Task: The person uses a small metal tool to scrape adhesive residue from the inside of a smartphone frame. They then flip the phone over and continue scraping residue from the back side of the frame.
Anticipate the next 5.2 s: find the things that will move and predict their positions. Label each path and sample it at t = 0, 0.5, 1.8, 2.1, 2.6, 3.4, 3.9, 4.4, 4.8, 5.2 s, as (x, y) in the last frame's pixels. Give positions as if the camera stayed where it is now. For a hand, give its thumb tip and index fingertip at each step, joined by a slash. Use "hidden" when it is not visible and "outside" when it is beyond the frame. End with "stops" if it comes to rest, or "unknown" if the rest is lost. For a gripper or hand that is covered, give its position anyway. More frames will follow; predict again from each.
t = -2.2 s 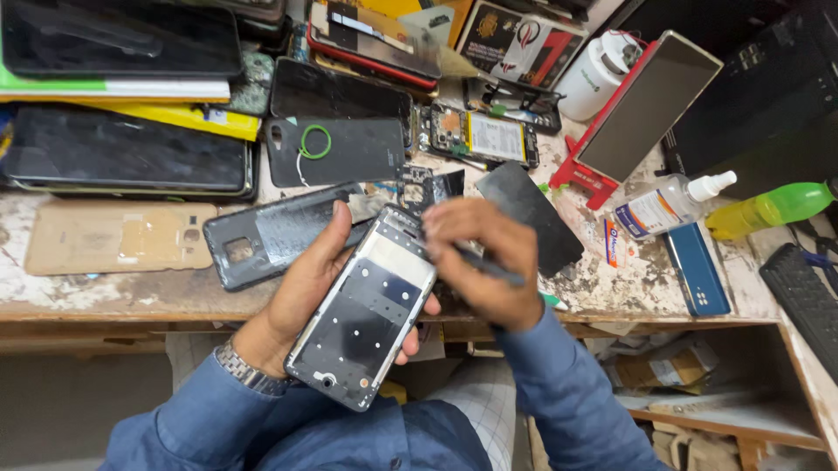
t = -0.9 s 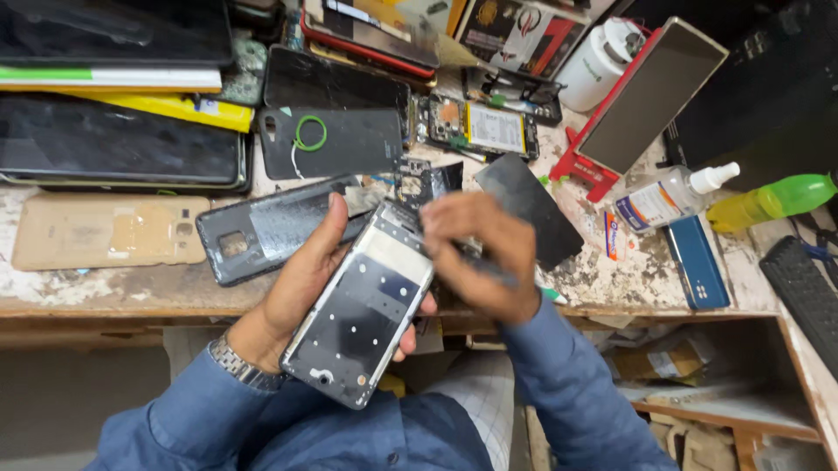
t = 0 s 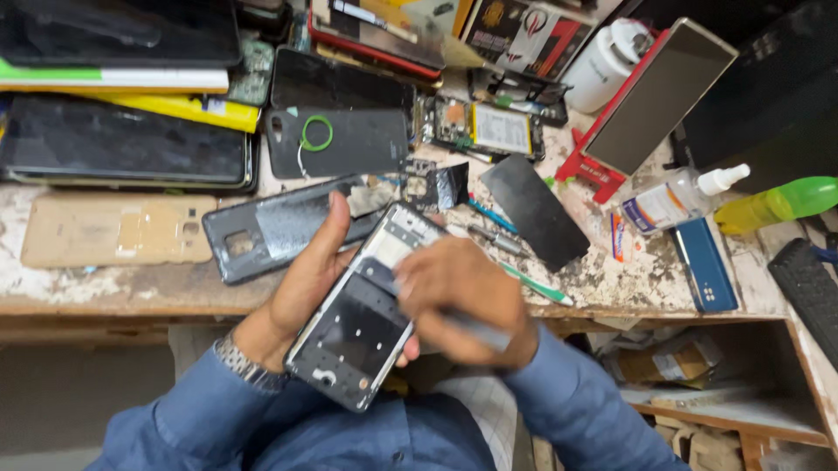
black smartphone frame: (365, 307) (372, 303) (376, 311) (370, 323) (374, 323) (331, 260) (337, 263) (339, 260) (342, 262) (346, 267)
black metal tweezers: (465, 326) (457, 334) (506, 220) (451, 238) (463, 228) (466, 250) (468, 264) (470, 263) (466, 264) (457, 267)
left hand: (331, 197)/(436, 251) (325, 196)/(431, 244) (331, 199)/(443, 260) (345, 207)/(440, 276) (354, 206)/(444, 282) (367, 277)/(374, 237) (363, 280)/(373, 237) (367, 273)/(376, 252) (370, 279)/(378, 256) (372, 285)/(385, 259)
right hand: (420, 307)/(418, 307) (407, 315)/(408, 317) (465, 204)/(452, 183) (424, 223)/(418, 216) (433, 236)/(446, 225) (437, 253)/(451, 242) (420, 263)/(452, 261) (440, 270)/(455, 260) (437, 274)/(455, 264) (415, 263)/(443, 262)

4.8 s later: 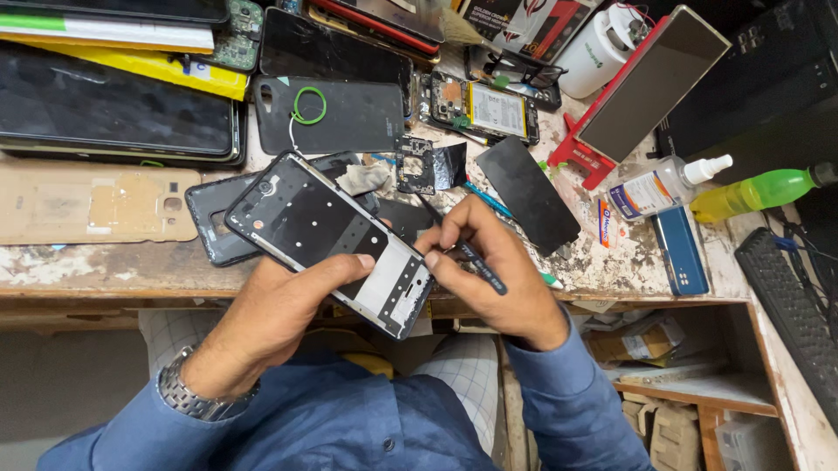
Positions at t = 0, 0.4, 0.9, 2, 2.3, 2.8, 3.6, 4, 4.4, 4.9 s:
black smartphone frame: (331, 245) (335, 249) (342, 254) (357, 257) (353, 252) (342, 247) (341, 244) (346, 248) stops
black metal tweezers: (465, 249) (455, 251) (456, 252) (458, 237) (476, 232) (502, 302) (500, 330) (489, 336) (484, 341) (467, 325)
left hand: (362, 263)/(370, 239) (364, 269)/(377, 241) (370, 275)/(383, 244) (381, 280)/(396, 258) (377, 272)/(392, 240) (370, 265)/(385, 229) (368, 264)/(384, 228) (374, 269)/(388, 239) (375, 269)/(388, 239) (377, 272)/(396, 241)
right hand: (434, 258)/(454, 248) (411, 247)/(440, 246) (415, 250)/(441, 246) (409, 240)/(441, 233) (442, 204)/(443, 207) (474, 288)/(481, 269) (466, 300)/(473, 289) (453, 299)/(461, 284) (449, 299)/(456, 285) (431, 288)/(434, 269)

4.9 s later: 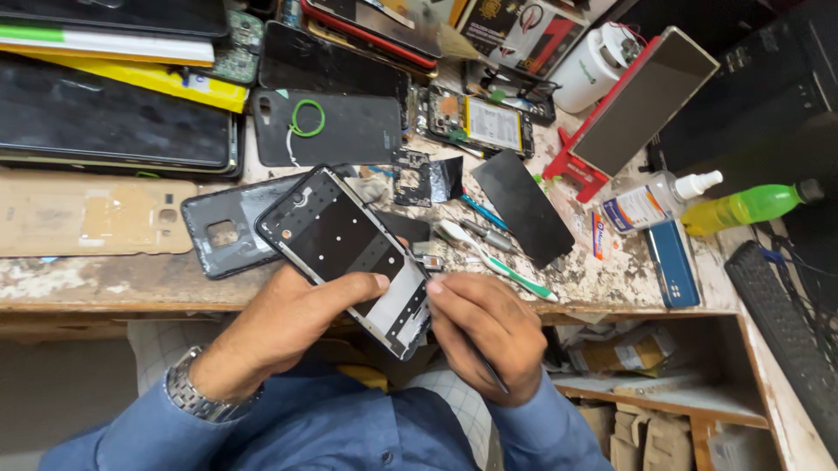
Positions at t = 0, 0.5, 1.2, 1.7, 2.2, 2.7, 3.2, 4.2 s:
black smartphone frame: (347, 262) (358, 273) (358, 273) (366, 281) stops
black metal tweezers: (466, 336) (446, 315) (455, 322) (452, 302) (456, 265) (463, 266) (472, 265) (463, 264)
left hand: (376, 282)/(396, 251) (381, 300)/(396, 272) (380, 295)/(392, 273) (379, 302)/(394, 286) (378, 309)/(390, 283) (378, 309)/(393, 280) (385, 314)/(400, 292) (386, 313)/(399, 291)
right hand: (430, 298)/(434, 280) (412, 268)/(408, 251) (414, 280)/(414, 263) (411, 264)/(415, 251) (393, 242)/(408, 223) (399, 243)/(422, 224) (404, 247)/(428, 228) (388, 221)/(419, 215)

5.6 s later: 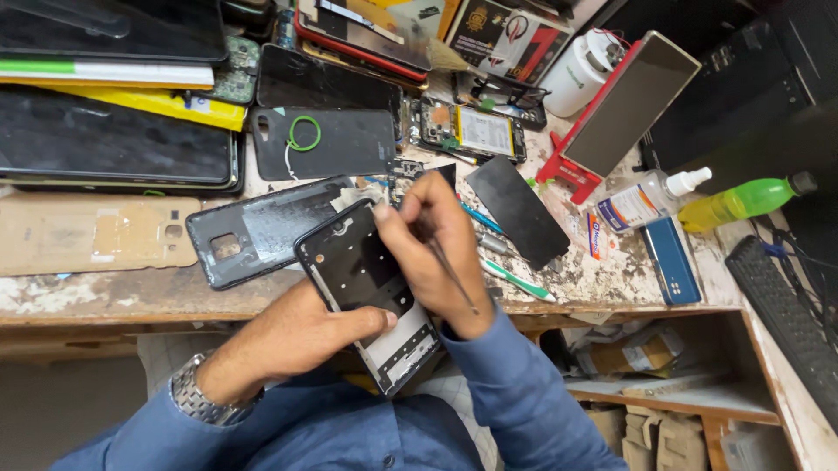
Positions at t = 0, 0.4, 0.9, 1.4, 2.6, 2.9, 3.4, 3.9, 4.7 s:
black metal tweezers: (445, 263) (483, 271) (440, 255) (393, 297) (381, 271) (456, 235) (449, 241) (430, 233) (443, 245)
left hand: (382, 323)/(393, 304) (380, 315)/(397, 290) (379, 319)/(397, 297) (381, 324)/(396, 291) (381, 320)/(399, 284) (379, 319)/(398, 294) (373, 324)/(403, 287) (376, 325)/(392, 298) (377, 315)/(396, 278)
right hand: (381, 212)/(408, 218) (426, 236)/(452, 224) (380, 218)/(409, 204) (382, 241)/(369, 228) (380, 229)/(371, 211) (440, 198)/(452, 186) (377, 205)/(412, 185) (361, 191)/(394, 180) (404, 232)/(408, 219)

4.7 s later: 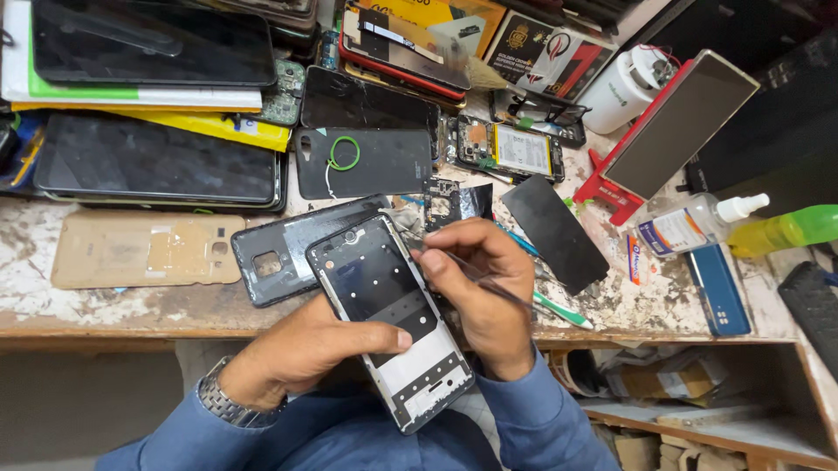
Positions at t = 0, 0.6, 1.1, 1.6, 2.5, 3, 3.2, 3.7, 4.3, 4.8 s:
black metal tweezers: (471, 272) (465, 264) (464, 263) (462, 267) (466, 283) (467, 287) (467, 291) (468, 292) (469, 293) (454, 234)
right hand: (432, 257)/(436, 244) (417, 246)/(427, 233) (414, 247)/(424, 234) (416, 242)/(426, 234) (422, 250)/(435, 242) (421, 250)/(438, 247) (426, 253)/(437, 249) (426, 254)/(441, 254) (430, 254)/(442, 252) (431, 211)/(422, 212)

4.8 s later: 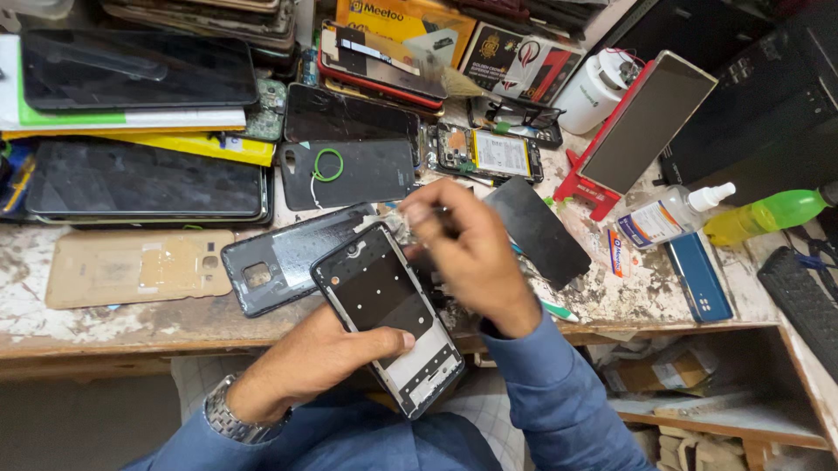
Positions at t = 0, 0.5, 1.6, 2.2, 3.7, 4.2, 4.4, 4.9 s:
black smartphone frame: (388, 319) (385, 325) (391, 326) (388, 324) (390, 324) (390, 321) (392, 320) (349, 372)
black metal tweezers: (435, 230) (391, 271) (425, 245) (421, 234) (391, 263) (406, 262) (445, 258) (397, 307)
left hand: (406, 341)/(419, 294) (400, 347)/(414, 322) (402, 347)/(419, 327) (401, 346)/(416, 329) (406, 348)/(414, 326) (402, 346)/(413, 321) (405, 344)/(421, 324) (364, 395)/(366, 337)
right hand: (411, 209)/(404, 211) (397, 242)/(393, 229) (399, 249)/(378, 228) (392, 237)/(374, 230) (399, 241)/(406, 233) (403, 231)/(413, 230) (434, 227)/(442, 237) (362, 301)/(360, 271)

